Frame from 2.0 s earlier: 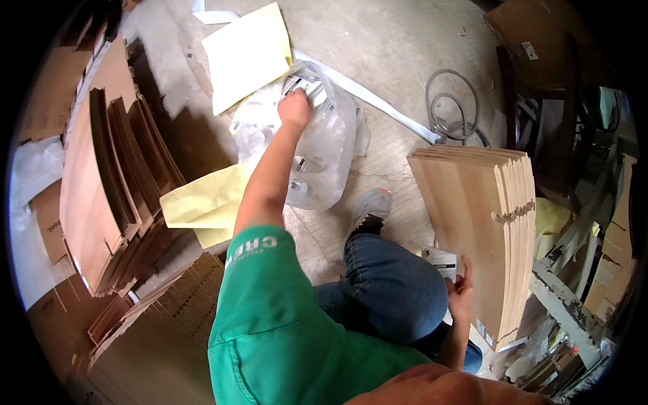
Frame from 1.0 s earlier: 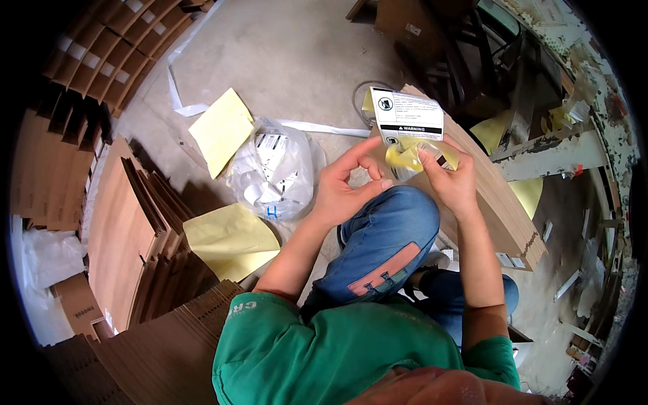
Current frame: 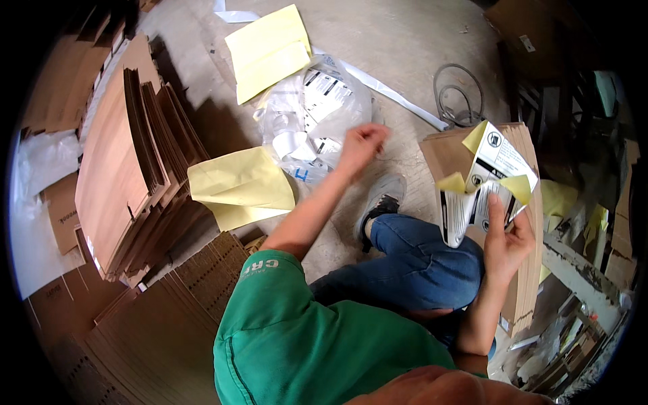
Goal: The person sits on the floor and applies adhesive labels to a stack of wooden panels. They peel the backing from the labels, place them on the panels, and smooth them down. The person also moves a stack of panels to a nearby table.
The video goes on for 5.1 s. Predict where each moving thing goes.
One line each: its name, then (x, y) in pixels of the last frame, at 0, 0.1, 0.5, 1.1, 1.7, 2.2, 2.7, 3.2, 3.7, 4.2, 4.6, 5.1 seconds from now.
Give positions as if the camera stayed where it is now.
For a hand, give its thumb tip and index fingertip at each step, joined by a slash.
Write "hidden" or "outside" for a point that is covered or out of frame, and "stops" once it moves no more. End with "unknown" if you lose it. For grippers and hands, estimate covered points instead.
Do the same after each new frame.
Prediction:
yellow-backed strip of warning labels: (488, 187) (488, 181) (475, 175) (473, 176) (468, 179) (468, 179) (468, 179) (467, 179) (483, 189) (530, 203) (515, 192) (515, 195)
sheet of black-and-white labels: hidden hidden hidden hidden (329, 91) (332, 91) (339, 83) (340, 90) (301, 55) (418, 134) (408, 119) (411, 128)
left hand: (380, 131)/(383, 129) (344, 103)/(345, 103) (341, 120)/(346, 108) (317, 81)/(316, 80) (339, 109)/(346, 103) (339, 112)/(343, 107) (331, 88)/(326, 88) (334, 99)/(329, 99) (294, 69)/(292, 72) (402, 114)/(399, 115) (435, 125)/(430, 120) (340, 104)/(341, 101)
right hand: (495, 200)/(499, 191) (491, 200)/(494, 190) (475, 200)/(481, 188) (474, 205)/(480, 193) (469, 210)/(477, 197) (467, 210)/(476, 197) (466, 212)/(475, 198) (466, 211)/(474, 197) (491, 213)/(497, 203) (533, 222)/(534, 215) (521, 212)/(523, 205) (521, 213)/(524, 204)

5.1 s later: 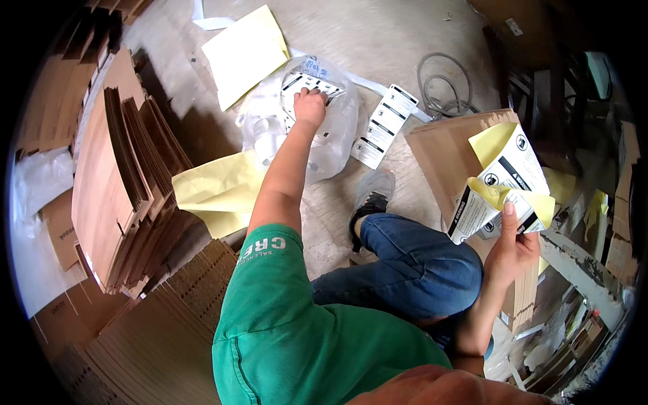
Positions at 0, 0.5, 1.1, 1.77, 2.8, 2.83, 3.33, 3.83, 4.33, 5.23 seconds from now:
yellow-backed strip of warning labels: (503, 188) (508, 193) (535, 224) (534, 277) (487, 312) (488, 313) (488, 320) (478, 316) (471, 302) (456, 255)
sheet of black-and-white labels: (312, 89) (322, 94) (371, 82) hidden hidden hidden hidden hidden hidden hidden
left hand: (321, 103)/(322, 100) (313, 95)/(301, 100) (343, 113)/(351, 104) (508, 273)/(519, 253) (506, 282)/(522, 260) (503, 298)/(523, 275) (478, 326)/(496, 316) (476, 319)/(484, 312) (491, 303)/(470, 297) (474, 233)/(469, 232)
right hand: (510, 207)/(515, 197) (515, 209)/(516, 202) (537, 242)/(538, 232) (534, 295)/(531, 283) (477, 322)/(487, 318) (477, 324)/(487, 320) (464, 341)/(475, 336) (475, 324)/(484, 326) (465, 315)/(473, 318) (461, 318)/(467, 321)

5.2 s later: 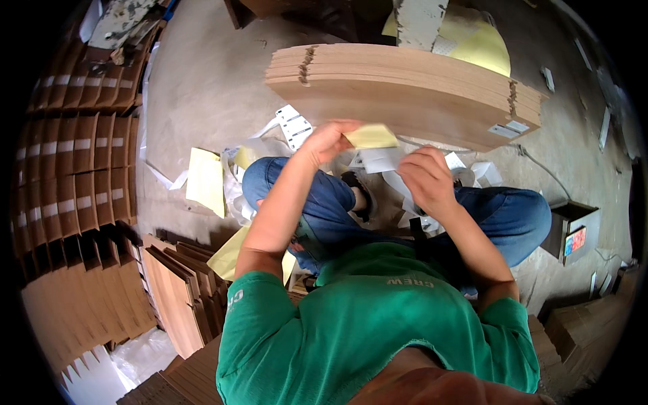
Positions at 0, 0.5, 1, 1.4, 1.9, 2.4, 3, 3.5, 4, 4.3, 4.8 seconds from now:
yellow-backed strip of warning labels: (373, 142) (263, 99) (266, 103) (262, 109) (327, 74) (416, 124) (467, 152) (458, 151) (467, 153) (464, 150) (471, 156)
white warning label: (403, 162) (431, 153) (477, 149) (545, 138) (521, 152) (499, 137) (499, 134) (493, 138) (495, 133) (497, 144) (501, 147)
notched wooden panel: (400, 110) (390, 106) (401, 110) (394, 120) (436, 161) stops
left hand: (350, 117)/(362, 119) (265, 83)/(268, 90) (271, 86)/(272, 94) (262, 100)/(261, 98) (354, 103)/(352, 87) (457, 155)/(469, 150) (464, 143)/(470, 135) (455, 142)/(458, 135) (463, 142)/(469, 135) (459, 147)/(465, 147) (468, 154)/(482, 148)
right hand: (409, 170)/(410, 164) (440, 164)/(445, 153) (485, 159)/(492, 153) (547, 149)/(555, 145) (526, 153)/(529, 148) (503, 138)/(508, 137) (505, 139)/(509, 137) (501, 145)/(504, 141) (504, 141)/(507, 136) (504, 154)/(505, 147) (506, 160)/(507, 144)

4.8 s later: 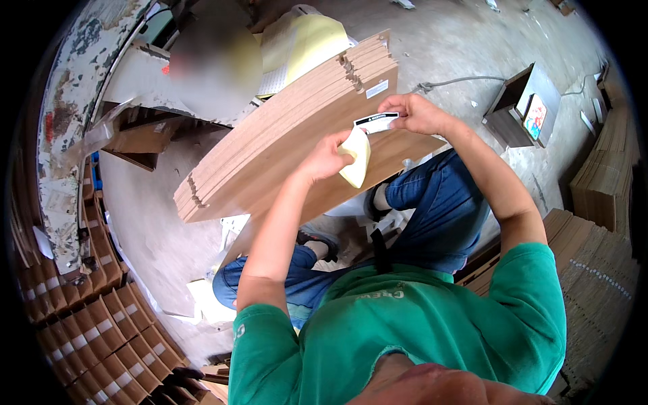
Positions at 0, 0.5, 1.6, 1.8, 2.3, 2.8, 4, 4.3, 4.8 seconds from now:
yellow-backed strip of warning labels: (355, 158) (343, 164) (347, 173) (351, 175) (315, 150) (312, 145) (196, 202) (206, 193) (214, 192)
white warning label: (377, 123) (371, 114) (372, 123) (371, 123) (377, 108) stops
left hand: (350, 159)/(361, 139) (342, 164)/(351, 133) (350, 172)/(362, 143) (351, 169)/(360, 147) (363, 150)/(364, 140) (352, 137)/(358, 124) (161, 215)/(157, 196) (171, 210)/(169, 191) (182, 208)/(181, 189)
right hand: (391, 128)/(380, 114) (412, 107)/(396, 83) (384, 119)/(385, 114) (380, 123)/(387, 121) (384, 108)/(389, 106) (384, 100)/(390, 99) (396, 65)/(401, 70) (399, 69)/(400, 71) (398, 70)/(404, 76)

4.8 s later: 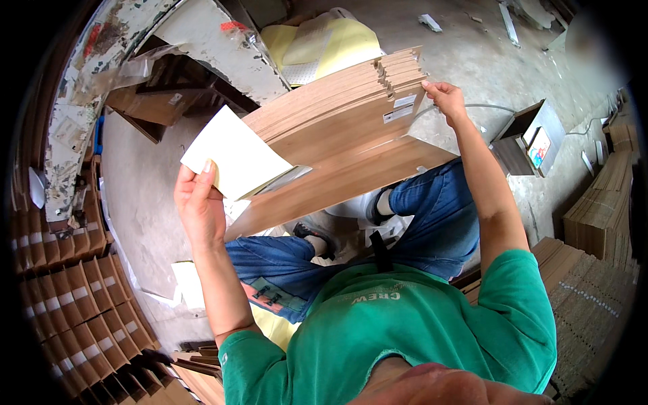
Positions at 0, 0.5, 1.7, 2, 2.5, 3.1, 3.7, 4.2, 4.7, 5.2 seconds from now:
yellow-backed strip of warning labels: (241, 157) (248, 156) (290, 128) (321, 135) (353, 167) (341, 175) (359, 172) (382, 160) (381, 156) (375, 159)
white warning label: hidden hidden hidden hidden hidden (354, 167) (397, 132) (403, 119) (391, 114) (397, 111)
notched wooden panel: (322, 138) (325, 141) (326, 183) (338, 187) stops
left hand: (205, 165)/(206, 147) (215, 166)/(216, 148) (254, 123)/(259, 110) (294, 121)/(298, 110) (347, 168)/(346, 144) (334, 151)/(341, 149) (382, 133)/(372, 132) (392, 127)/(387, 128) (386, 120)/(381, 125) (383, 131)/(380, 111)
right hand: (424, 85)/(427, 91) (425, 84)/(425, 86) (398, 121)/(393, 111) (353, 138)/(344, 101) (362, 141)/(360, 128) (367, 167)/(367, 163) (401, 119)/(401, 116) (431, 110)/(430, 108) (400, 115)/(399, 115) (416, 99)/(416, 100)

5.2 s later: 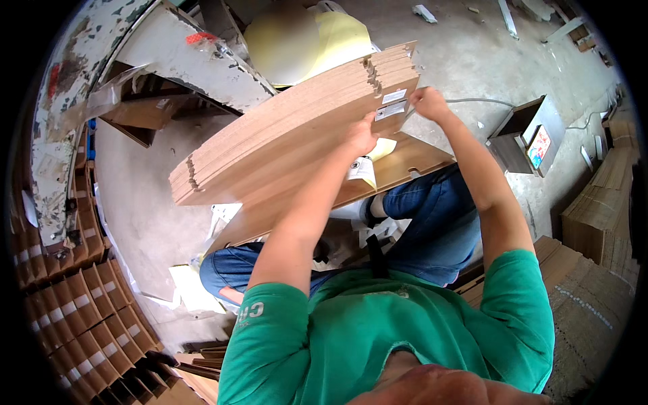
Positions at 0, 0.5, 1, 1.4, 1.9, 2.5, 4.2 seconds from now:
yellow-backed strip of warning labels: (369, 162) (274, 172) (320, 156) (351, 143) (352, 145) (349, 162) (366, 162)
white warning label: hidden hidden hidden (355, 154) (358, 164) (354, 173) (389, 112)
notched wooden panel: (299, 154) (316, 141) (329, 190) stops
left hand: (377, 133)/(374, 111) (266, 138)/(256, 117) (297, 138)/(292, 112) (343, 150)/(317, 105) (353, 169)/(353, 139) (335, 154)/(346, 144) (369, 133)/(362, 137)
right hand: (411, 98)/(411, 99) (418, 79)/(418, 85) (425, 98)/(421, 93) (370, 140)/(367, 114) (377, 140)/(378, 116) (369, 170)/(368, 163) (398, 119)/(395, 117)

